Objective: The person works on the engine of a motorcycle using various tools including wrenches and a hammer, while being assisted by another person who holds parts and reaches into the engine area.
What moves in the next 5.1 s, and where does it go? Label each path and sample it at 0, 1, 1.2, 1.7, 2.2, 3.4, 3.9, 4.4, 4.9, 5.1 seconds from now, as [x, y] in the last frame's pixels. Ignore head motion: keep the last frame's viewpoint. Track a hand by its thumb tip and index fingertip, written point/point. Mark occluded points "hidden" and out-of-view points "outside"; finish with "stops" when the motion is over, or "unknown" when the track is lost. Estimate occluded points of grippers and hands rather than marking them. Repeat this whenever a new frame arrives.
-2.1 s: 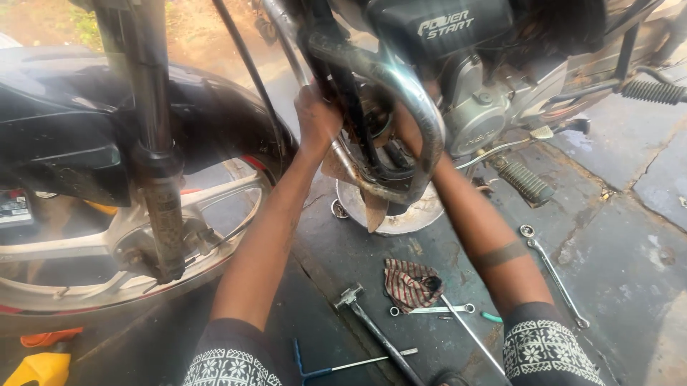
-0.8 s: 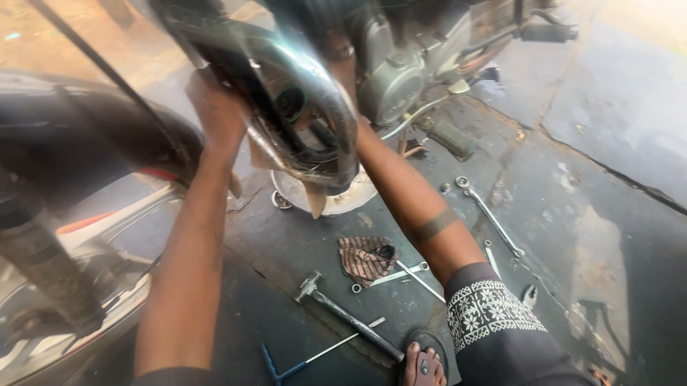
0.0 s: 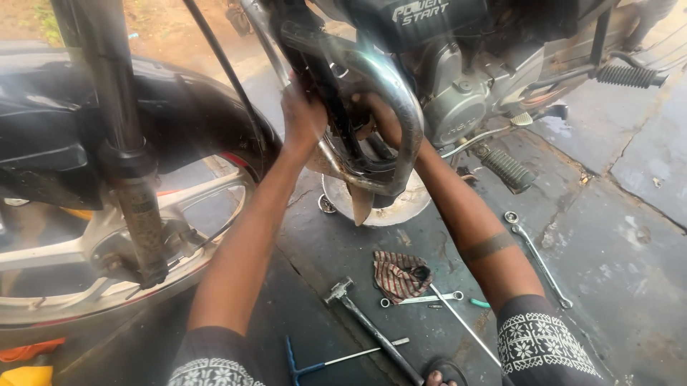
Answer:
left hand: [318, 85]/[316, 70] [313, 119]/[322, 95] [315, 119]/[324, 98] [316, 118]/[325, 94] [317, 117]/[327, 92] [316, 103]/[311, 81] [339, 111]/[336, 89] [345, 112]/[331, 102] [363, 117]/[335, 81] [366, 128]/[316, 102]
right hand: [362, 94]/[351, 91] [348, 56]/[351, 44] [348, 52]/[350, 42] [351, 56]/[352, 49] [351, 59]/[352, 53] [394, 94]/[402, 93] [397, 70]/[424, 61] [393, 88]/[400, 74] [453, 106]/[414, 88] [440, 112]/[405, 89]

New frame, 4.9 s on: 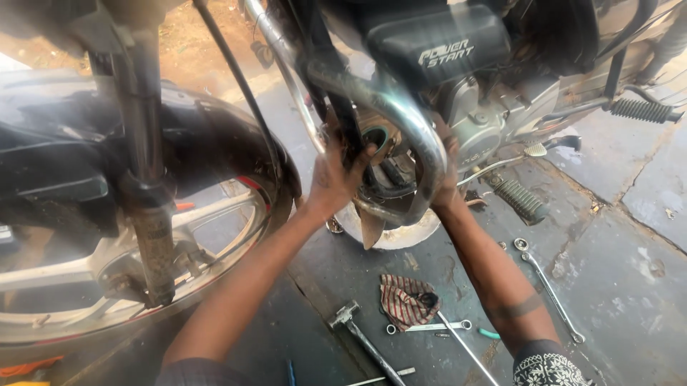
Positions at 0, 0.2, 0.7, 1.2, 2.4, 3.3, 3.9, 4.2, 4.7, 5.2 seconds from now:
silver double-ended ring spanner: hidden hidden hidden hidden [367, 127] [365, 231] [360, 250] [363, 259] [404, 317] [387, 324]
left hand: [368, 147]/[341, 111] [372, 159]/[323, 135] [418, 185]/[382, 114] [395, 195]/[385, 128] [378, 165]/[387, 146] [355, 266]/[372, 257] [349, 292]/[364, 284] [350, 294]/[366, 285] [387, 340]/[404, 343] [362, 338]/[367, 338]
right hand: [461, 138]/[420, 116] [448, 146]/[411, 119] [401, 210]/[409, 136] [407, 206]/[410, 187] [376, 113]/[368, 109] [357, 108]/[357, 88] [351, 100]/[351, 86] [353, 98]/[353, 87] [432, 153]/[426, 148] [486, 296]/[487, 295]

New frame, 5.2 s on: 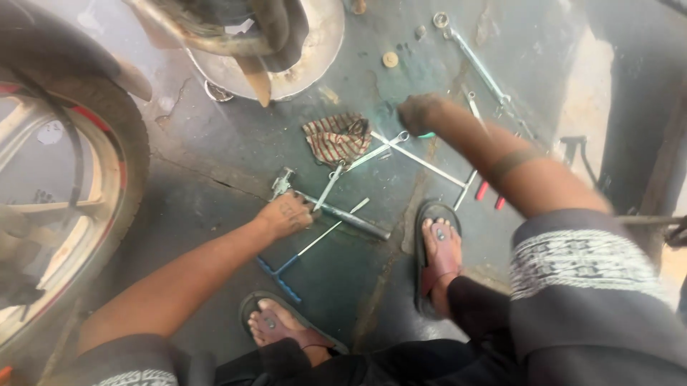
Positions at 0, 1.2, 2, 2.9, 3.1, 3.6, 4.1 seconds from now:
silver double-ended ring spanner: [327, 190] [301, 208] stops
round metal cap: [390, 59] [383, 88] [292, 206] hidden hidden hidden hidden
left hand: [303, 218]/[308, 215] [246, 172]/[237, 166] [179, 169]/[157, 145] outside outside outside outside
right hand: [411, 127]/[412, 125] [398, 87]/[370, 77] [298, 222]/[282, 210] outside outside outside outside

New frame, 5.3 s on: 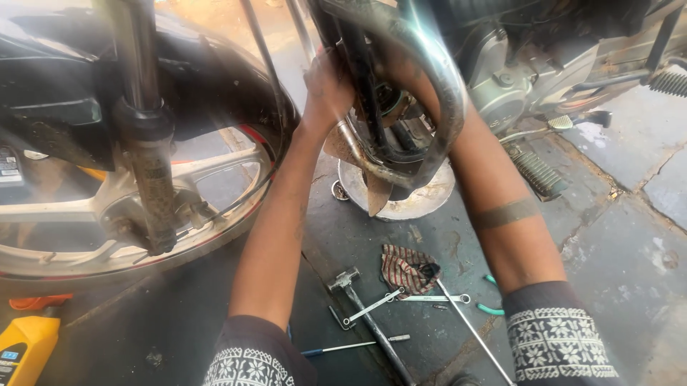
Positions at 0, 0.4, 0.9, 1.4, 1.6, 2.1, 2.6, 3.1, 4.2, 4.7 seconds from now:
round metal cap: hidden hidden [541, 198] [519, 188] [517, 189] [507, 196] [485, 234] [437, 237] [438, 239] [439, 245]
right hand: [374, 46]/[367, 27] [377, 58]/[382, 47] [543, 213]/[535, 206] [519, 188]/[521, 181] [517, 190]/[519, 184] [507, 203]/[500, 189] [482, 245]/[476, 225] [442, 249]/[434, 229] [452, 246]/[436, 228] [456, 246]/[436, 235]

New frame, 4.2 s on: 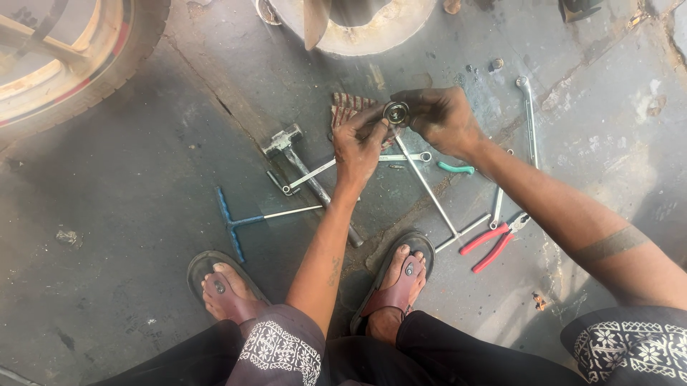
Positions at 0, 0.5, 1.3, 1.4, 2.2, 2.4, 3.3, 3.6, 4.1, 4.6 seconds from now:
round metal cap: [396, 113] [395, 121] [396, 135] [396, 133] [337, 101] outside hidden hidden hidden hidden
striped rag: [350, 108] [350, 108] [350, 108] [350, 108] [369, 131] [360, 120] [321, 147] [311, 163] stops
left hand: [387, 122]/[385, 104] [386, 127]/[384, 112] [390, 132]/[390, 124] [386, 129]/[386, 121] [322, 109]/[333, 94] outside outside outside outside outside
right hand: [411, 122]/[396, 97] [416, 123]/[394, 107] [406, 134]/[395, 117] [412, 137]/[395, 118] [387, 123]/[375, 100] [376, 146]/[349, 129] [325, 138]/[314, 125] [285, 113]/[272, 99] outside outside

